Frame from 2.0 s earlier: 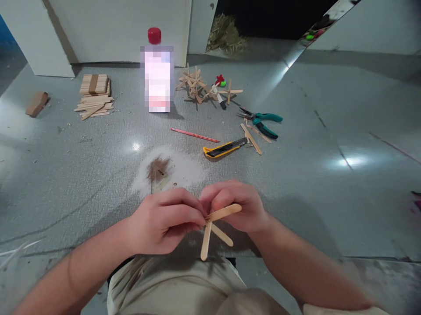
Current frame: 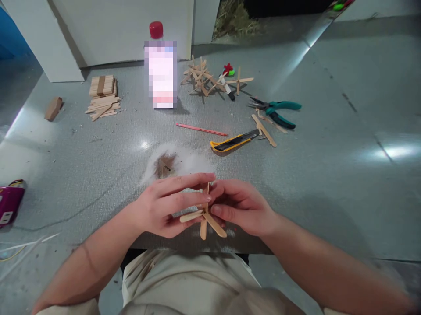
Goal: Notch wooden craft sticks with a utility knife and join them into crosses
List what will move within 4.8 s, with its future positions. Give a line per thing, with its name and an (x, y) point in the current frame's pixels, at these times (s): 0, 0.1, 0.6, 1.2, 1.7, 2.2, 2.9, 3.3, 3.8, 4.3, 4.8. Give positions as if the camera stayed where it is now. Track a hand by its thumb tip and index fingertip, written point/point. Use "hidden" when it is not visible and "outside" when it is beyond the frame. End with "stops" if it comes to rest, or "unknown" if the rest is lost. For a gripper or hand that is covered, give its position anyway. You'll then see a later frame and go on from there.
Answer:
wooden craft stick cross: (205, 214) (205, 213) (205, 205) (207, 200) (216, 212) (219, 217) (217, 215) (215, 209) (211, 203) (202, 188) (202, 188)
left hand: (202, 222)/(211, 202) (203, 221)/(211, 203) (206, 217)/(211, 194) (206, 216)/(213, 194) (213, 227)/(221, 209) (210, 214)/(218, 212) (212, 219)/(216, 215) (211, 213)/(214, 211) (209, 208)/(212, 203) (200, 192)/(201, 189) (200, 191)/(201, 188)
right hand: (212, 209)/(211, 211) (212, 209)/(211, 210) (212, 200)/(209, 199) (212, 194)/(211, 194) (215, 205)/(214, 202) (211, 205)/(211, 203) (206, 204)/(204, 196) (206, 192)/(205, 189) (204, 185)/(200, 181) (220, 175)/(215, 174) (209, 189)/(204, 189)

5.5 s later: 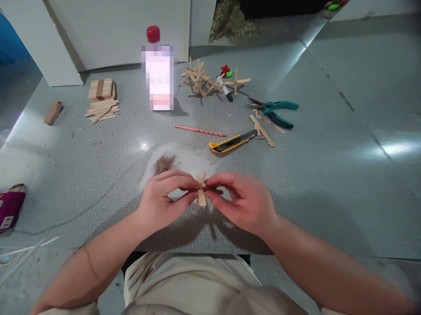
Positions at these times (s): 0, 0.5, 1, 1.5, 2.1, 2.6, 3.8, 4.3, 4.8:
left hand: (199, 192)/(201, 189) (200, 193)/(203, 186) (197, 193)/(203, 188) (196, 195)/(201, 186) (199, 194)/(204, 193) (199, 192)/(207, 190) (194, 192)/(199, 186) (214, 230)/(212, 182) (206, 213)/(207, 186)
right hand: (207, 192)/(205, 187) (206, 192)/(204, 186) (207, 193)/(206, 196) (211, 194)/(207, 196) (211, 195)/(208, 202) (209, 193)/(206, 198) (206, 191)/(203, 193) stops

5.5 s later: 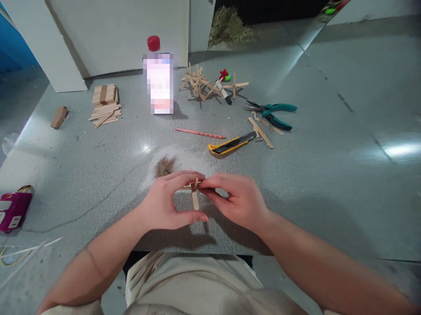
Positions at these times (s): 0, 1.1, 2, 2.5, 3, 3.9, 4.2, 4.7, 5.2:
wooden craft stick cross: (195, 188) (194, 178) (191, 154) (173, 173) (146, 168) (153, 175) (158, 184) (160, 190) (164, 199)
small clear plastic ruler: hidden hidden (164, 189) (164, 189) (167, 187) (176, 196) (185, 204) (169, 184) (172, 188)
left hand: (210, 225)/(205, 184) (182, 181)/(185, 171) (167, 164)/(165, 149) (170, 174)/(173, 166) (138, 162)/(145, 156) (144, 161)/(155, 162) (151, 172)/(163, 167) (153, 179)/(166, 174) (158, 183)/(163, 179)
right hand: (203, 190)/(197, 191) (203, 179)/(196, 177) (198, 152)/(194, 152) (175, 173)/(172, 173) (169, 197)/(158, 181) (205, 248)/(184, 238) (196, 210)/(167, 195) (174, 183)/(162, 181) (176, 192)/(166, 185)

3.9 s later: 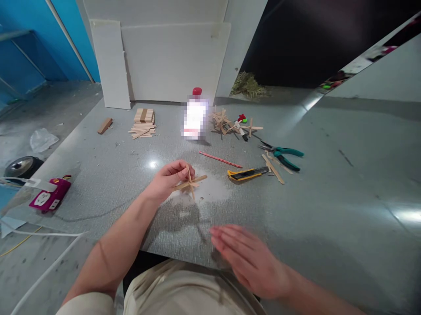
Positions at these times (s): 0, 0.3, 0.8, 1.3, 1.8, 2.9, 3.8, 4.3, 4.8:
wooden craft stick cross: (191, 183) (195, 191) (200, 194) (206, 199) (206, 200) (206, 201) (207, 201) (206, 198) (207, 195)
small clear plastic ruler: (215, 202) (233, 205) (212, 192) (212, 196) (210, 202) (209, 202) (208, 203) hidden hidden
left hand: (188, 170)/(193, 173) (193, 180)/(199, 178) (196, 185)/(203, 184) (202, 189)/(201, 187) (204, 192)/(202, 191) (204, 193)/(202, 192) (203, 193)/(202, 192) (199, 186)/(205, 185) (199, 185)/(205, 180)
right hand: (230, 257)/(211, 244) (237, 213)/(221, 195) (214, 191)/(208, 187) (215, 199)/(211, 191) (214, 206)/(210, 194) (214, 206)/(211, 196) (215, 207)/(211, 195) (224, 218)/(212, 196) (216, 194)/(210, 195)

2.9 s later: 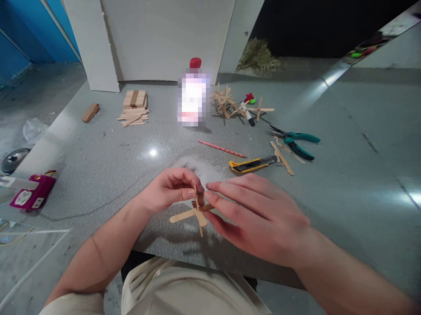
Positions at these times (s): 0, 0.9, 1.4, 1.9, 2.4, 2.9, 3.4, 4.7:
wooden craft stick cross: (197, 210) (198, 210) (197, 200) (197, 195) (199, 197) (200, 198) (252, 134) (252, 135)
small clear plastic ruler: (205, 201) (204, 201) hidden hidden hidden hidden (190, 194) (190, 194)
left hand: (196, 194)/(196, 192) (196, 195)/(196, 192) (193, 184)/(200, 181) (193, 182)/(200, 175) (196, 184)/(202, 178) (199, 186)/(204, 180) (191, 167)/(190, 160) (138, 123)/(132, 118)
right hand: (209, 210)/(205, 200) (210, 210)/(205, 199) (220, 226)/(207, 197) (212, 192)/(206, 193) (215, 194)/(209, 197) (216, 198)/(205, 200) (257, 136)/(255, 134) (198, 183)/(196, 170)

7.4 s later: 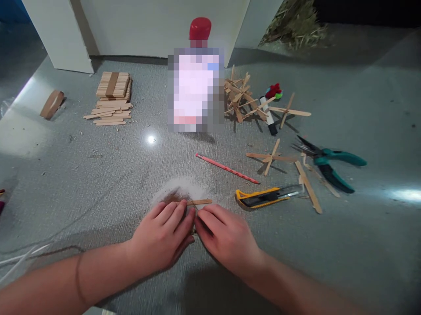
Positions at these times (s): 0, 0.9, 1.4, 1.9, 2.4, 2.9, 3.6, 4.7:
red patterned pencil: (228, 169) (228, 168) (272, 179) (239, 227) (239, 219) stops
right hand: (199, 218)/(196, 222) (240, 174)/(239, 179) (224, 197)/(224, 198) (208, 212)/(210, 215) (210, 209)/(212, 212) (209, 211)/(210, 212) (208, 209)/(214, 215) (209, 207)/(216, 214)

